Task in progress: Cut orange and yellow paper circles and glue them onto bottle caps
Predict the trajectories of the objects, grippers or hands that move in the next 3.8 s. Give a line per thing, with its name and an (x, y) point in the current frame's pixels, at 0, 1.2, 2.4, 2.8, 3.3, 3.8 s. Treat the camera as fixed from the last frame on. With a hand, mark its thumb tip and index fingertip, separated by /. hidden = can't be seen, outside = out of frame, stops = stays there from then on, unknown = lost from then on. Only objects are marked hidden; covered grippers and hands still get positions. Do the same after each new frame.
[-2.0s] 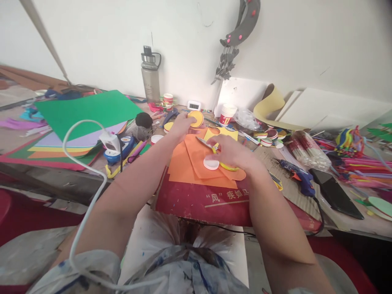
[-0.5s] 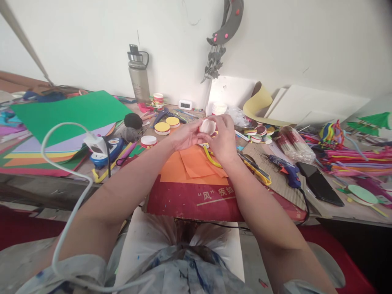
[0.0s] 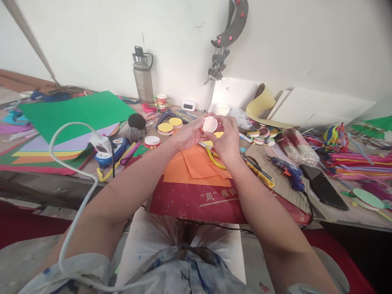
left hand: (210, 114)/(217, 114) (213, 124)/(208, 122) (214, 129)/(209, 129) (215, 128)/(209, 131) (204, 115)/(207, 131) (211, 124)/(207, 136)
right hand: (208, 134)/(211, 118) (209, 126)/(212, 123) (205, 137)/(211, 121) (202, 138)/(210, 125) (205, 135)/(214, 125) (205, 138)/(212, 127)

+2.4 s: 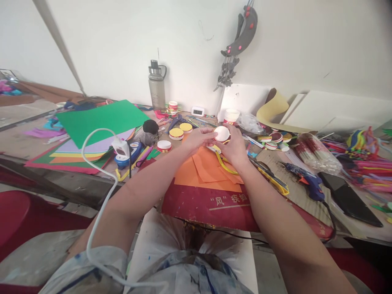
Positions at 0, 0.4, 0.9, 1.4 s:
left hand: (223, 134)/(218, 134) (224, 133)/(218, 135) (214, 120)/(217, 136) (221, 128)/(217, 140)

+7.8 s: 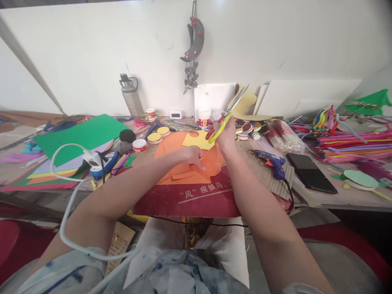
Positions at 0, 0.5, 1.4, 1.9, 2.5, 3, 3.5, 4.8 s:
yellow-handled scissors: (225, 119) (246, 109) (198, 141) (196, 138) (194, 138) (194, 137) (194, 138) (198, 135)
small orange paper piece: (187, 169) (189, 122) (174, 115) (178, 117) (179, 117) (182, 118) (183, 123) (172, 125)
left hand: (206, 174)/(195, 160) (188, 124)/(184, 126) (171, 119)/(169, 121) (176, 120)/(174, 122) (170, 118)/(170, 120) (179, 122)/(175, 123) (180, 125)/(178, 124) (176, 121)/(173, 122)
right hand: (211, 120)/(219, 113) (227, 111)/(229, 106) (184, 140)/(193, 143) (182, 140)/(193, 145) (179, 139)/(196, 145) (181, 138)/(194, 145) (180, 138)/(195, 145) (184, 133)/(195, 140)

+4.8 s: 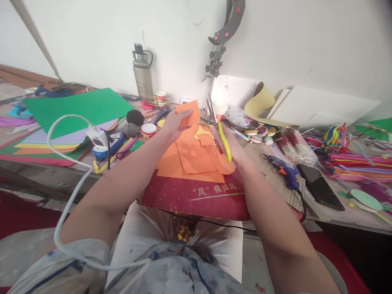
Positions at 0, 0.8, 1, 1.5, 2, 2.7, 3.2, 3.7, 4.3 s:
left hand: (195, 109)/(190, 110) (201, 108)/(193, 109) (200, 108)/(193, 109) (200, 108)/(193, 109) (199, 109)/(194, 109) (202, 112)/(195, 111) (203, 113)/(196, 111) (201, 109)/(195, 110) (203, 111)/(197, 112)

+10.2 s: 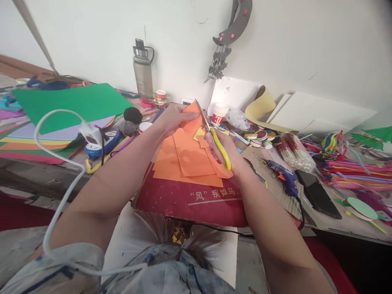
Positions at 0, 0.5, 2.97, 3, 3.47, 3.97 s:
small orange paper piece: (192, 117) (196, 112) (196, 114) (196, 114) (194, 113) (200, 109)
left hand: (203, 116)/(196, 115) (204, 108)/(198, 109) (204, 109)/(198, 109) (203, 109)/(198, 109) (201, 111)/(197, 109) (208, 106)/(201, 112)

